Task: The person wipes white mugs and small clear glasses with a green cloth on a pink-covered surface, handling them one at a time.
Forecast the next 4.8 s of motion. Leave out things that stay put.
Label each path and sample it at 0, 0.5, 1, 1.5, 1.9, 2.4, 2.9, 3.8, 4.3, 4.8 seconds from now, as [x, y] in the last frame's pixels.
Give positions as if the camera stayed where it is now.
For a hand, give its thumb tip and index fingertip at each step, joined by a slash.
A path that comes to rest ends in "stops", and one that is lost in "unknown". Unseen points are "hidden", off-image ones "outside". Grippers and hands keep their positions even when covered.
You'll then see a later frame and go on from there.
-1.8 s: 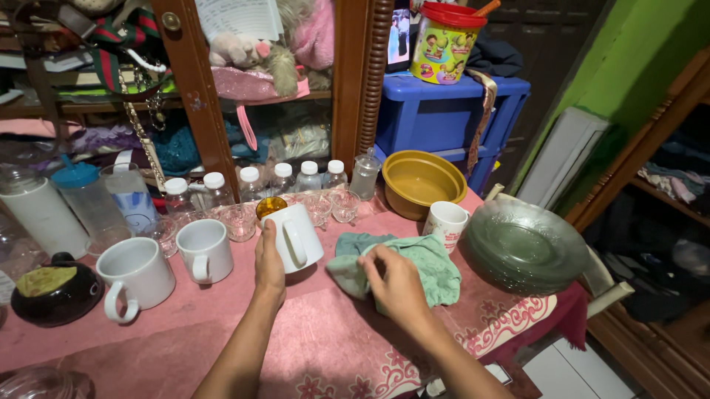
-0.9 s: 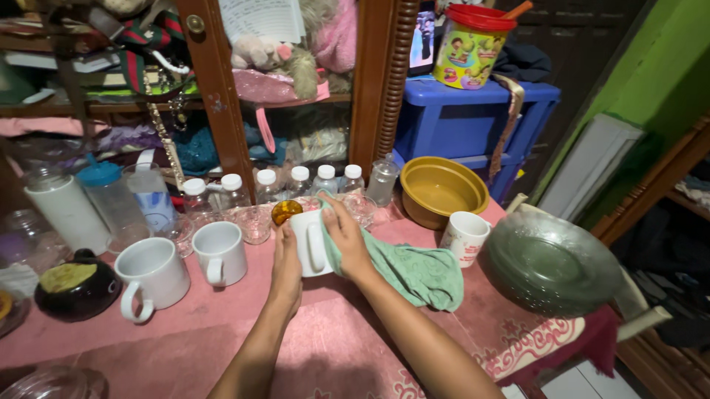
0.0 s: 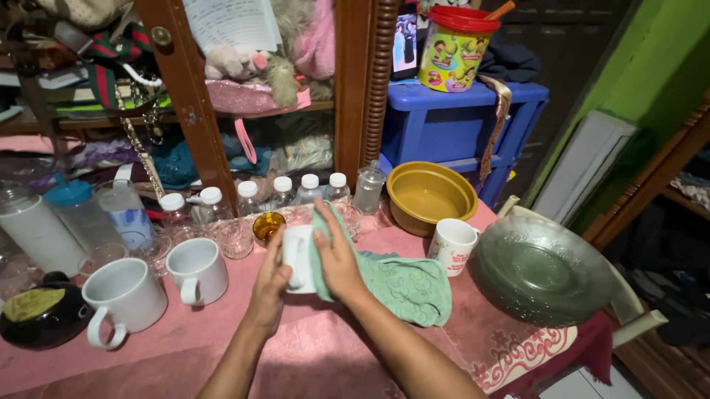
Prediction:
plain white mug: [300, 259] [263, 241] [316, 268] [287, 249] [304, 263] [309, 268] [302, 270] [259, 238] [285, 252] [286, 257]
large light green cloth: [394, 283] [369, 283] [398, 284] [382, 283] [393, 281] [395, 284] [396, 284] [364, 283] [375, 280] [381, 286]
left hand: [284, 264]/[282, 229] [266, 248]/[243, 228] [325, 285]/[299, 233] [280, 260]/[262, 224] [305, 277]/[288, 227] [288, 270]/[298, 233] [275, 272]/[295, 230] [244, 250]/[249, 225] [276, 267]/[269, 226] [274, 271]/[268, 226]
right hand: [314, 236]/[316, 202] [284, 273]/[275, 241] [333, 221]/[326, 208] [305, 241]/[309, 211] [334, 228]/[312, 234] [317, 234]/[307, 235] [318, 236]/[302, 232] [278, 283]/[263, 254] [304, 252]/[314, 211] [312, 249]/[317, 226]

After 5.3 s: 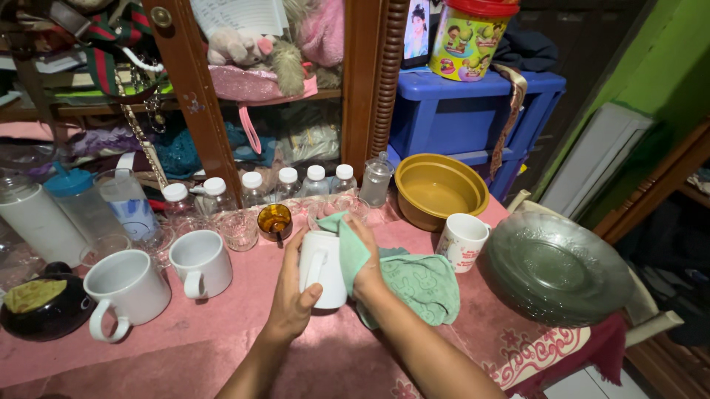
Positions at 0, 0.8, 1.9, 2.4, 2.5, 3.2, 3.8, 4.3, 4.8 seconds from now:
plain white mug: [322, 269] [300, 260] [289, 258] [280, 252] [284, 251] [303, 240] [291, 247] [285, 248] [266, 238]
large light green cloth: [405, 285] [396, 285] [392, 284] [382, 287] [383, 288] [389, 287] stops
left hand: [318, 286]/[303, 229] [266, 262]/[282, 235] [267, 265]/[278, 227] [236, 260]/[256, 237] [234, 260]/[254, 237] [319, 272]/[276, 213] [312, 280]/[265, 210] [308, 270]/[259, 214] [292, 256]/[241, 209]
right hand: [347, 217]/[327, 210] [334, 229]/[318, 214] [308, 250]/[309, 212] [304, 249]/[296, 234] [305, 246]/[294, 232] [303, 245]/[321, 213] [320, 233]/[313, 216] [303, 247]/[319, 225] [307, 265]/[285, 238]

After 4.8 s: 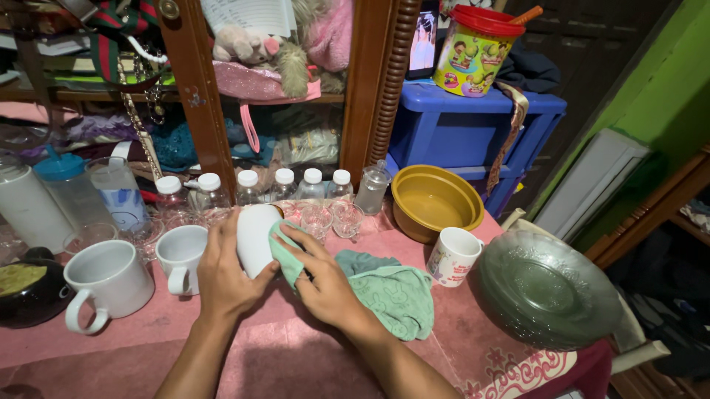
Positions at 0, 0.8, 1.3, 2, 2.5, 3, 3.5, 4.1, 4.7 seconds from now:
plain white mug: [259, 238] [288, 263] [300, 265] [299, 265] [274, 256] [256, 246] [255, 245] [237, 242] [261, 256]
large light green cloth: [383, 296] [383, 295] [387, 295] [386, 295] [369, 295] [331, 315] [331, 315] [331, 315] [365, 304]
left hand: [284, 258]/[235, 207] [318, 293]/[287, 223] [321, 297]/[291, 227] [315, 291]/[287, 225] [290, 266]/[265, 221] [210, 248]/[234, 233] [206, 248]/[238, 236] [191, 247]/[214, 220] [268, 270]/[230, 219]
right hand: [298, 268]/[278, 240] [295, 250]/[314, 223] [324, 233]/[309, 234] [324, 235]/[304, 230] [311, 240]/[294, 222] [381, 256]/[382, 230] [393, 275]/[394, 256] [291, 291]/[297, 288] [297, 263]/[299, 262]

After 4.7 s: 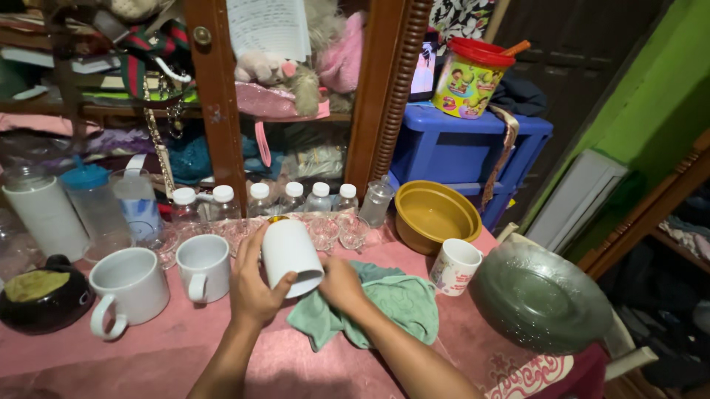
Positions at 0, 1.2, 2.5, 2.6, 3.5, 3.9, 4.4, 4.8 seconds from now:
plain white mug: [292, 257] [310, 255] [287, 248] [300, 249] [317, 262] [311, 258] [322, 267] [307, 252]
large light green cloth: [377, 308] [398, 302] [375, 301] [374, 297] [389, 298] stops
left hand: [299, 270]/[264, 224] [334, 280]/[296, 228] [280, 251]/[269, 226] [293, 261]/[286, 228] [326, 276]/[297, 230] [319, 274]/[289, 228] [324, 285]/[304, 233] [316, 264]/[290, 225]
right hand: [314, 269]/[314, 269] [331, 258]/[325, 233] [317, 267]/[312, 237] [328, 254]/[323, 227] [339, 250]/[314, 247] [335, 259]/[321, 254] [339, 250]/[311, 250] [329, 268]/[324, 260]

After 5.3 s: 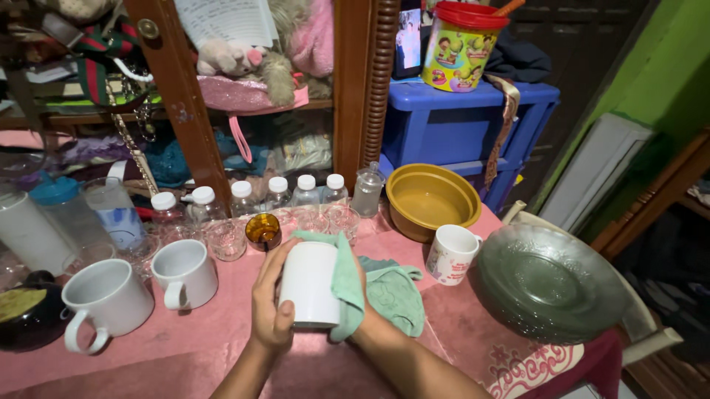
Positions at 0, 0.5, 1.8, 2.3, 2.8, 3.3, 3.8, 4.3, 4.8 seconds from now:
plain white mug: [311, 284] [284, 265] [320, 296] [274, 282] [258, 271] [254, 264] [249, 263] stops
large light green cloth: [377, 294] [366, 308] [373, 309] [365, 320] [365, 320] [365, 320] [365, 320] [371, 324] [448, 365]
left hand: [290, 301]/[292, 244] [260, 275]/[261, 233] [320, 308]/[303, 262] [245, 256]/[262, 268] [242, 272]/[239, 268] [235, 263]/[230, 264] [256, 269]/[214, 265] [312, 321]/[301, 316] [308, 329]/[292, 328]
right hand: [339, 239]/[304, 238] [314, 272]/[309, 248] [342, 242]/[337, 262] [291, 300]/[287, 266] [283, 309]/[278, 264] [279, 317]/[278, 302] [281, 318]/[286, 312] [297, 317]/[297, 311] [370, 350]/[379, 347]

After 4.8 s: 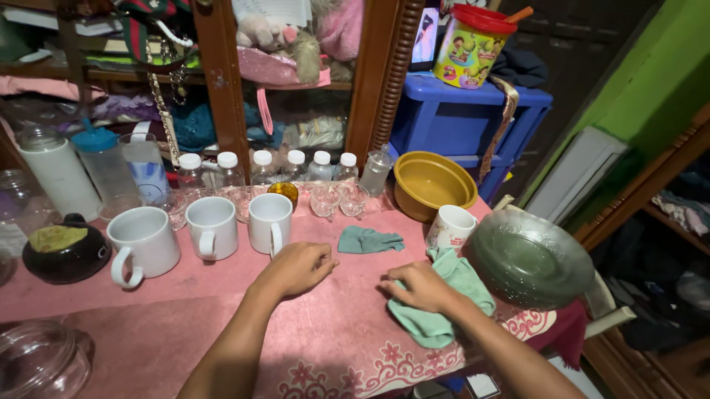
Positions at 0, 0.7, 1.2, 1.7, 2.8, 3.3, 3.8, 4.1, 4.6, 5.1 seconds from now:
large light green cloth: [446, 299] [455, 285] stops
small dark teal cloth: [367, 241] [367, 241] [367, 241] [357, 271] [385, 221] [374, 218] [373, 219] [371, 227] [397, 186] [368, 219]
clear glass jar: [41, 360] [41, 360] [41, 360] [22, 361] [330, 233] [330, 239] [327, 242] [326, 244] [332, 243] [334, 247]
left hand: [334, 264]/[319, 264] [307, 238]/[302, 230] [165, 299]/[152, 284] [73, 356]/[73, 357] [324, 222]/[322, 220] [344, 233]/[326, 220] [337, 228]/[323, 222] [332, 227]/[319, 222] [318, 217]/[331, 222] [327, 225]/[338, 230]
right hand: [383, 286]/[389, 286] [335, 249]/[337, 246] [345, 225]/[350, 225] [341, 237]/[345, 234] [367, 225]/[369, 210] [362, 229]/[357, 220] [371, 214]/[368, 215] [368, 219]/[358, 236] [380, 208]/[377, 200] [343, 240]/[347, 220]

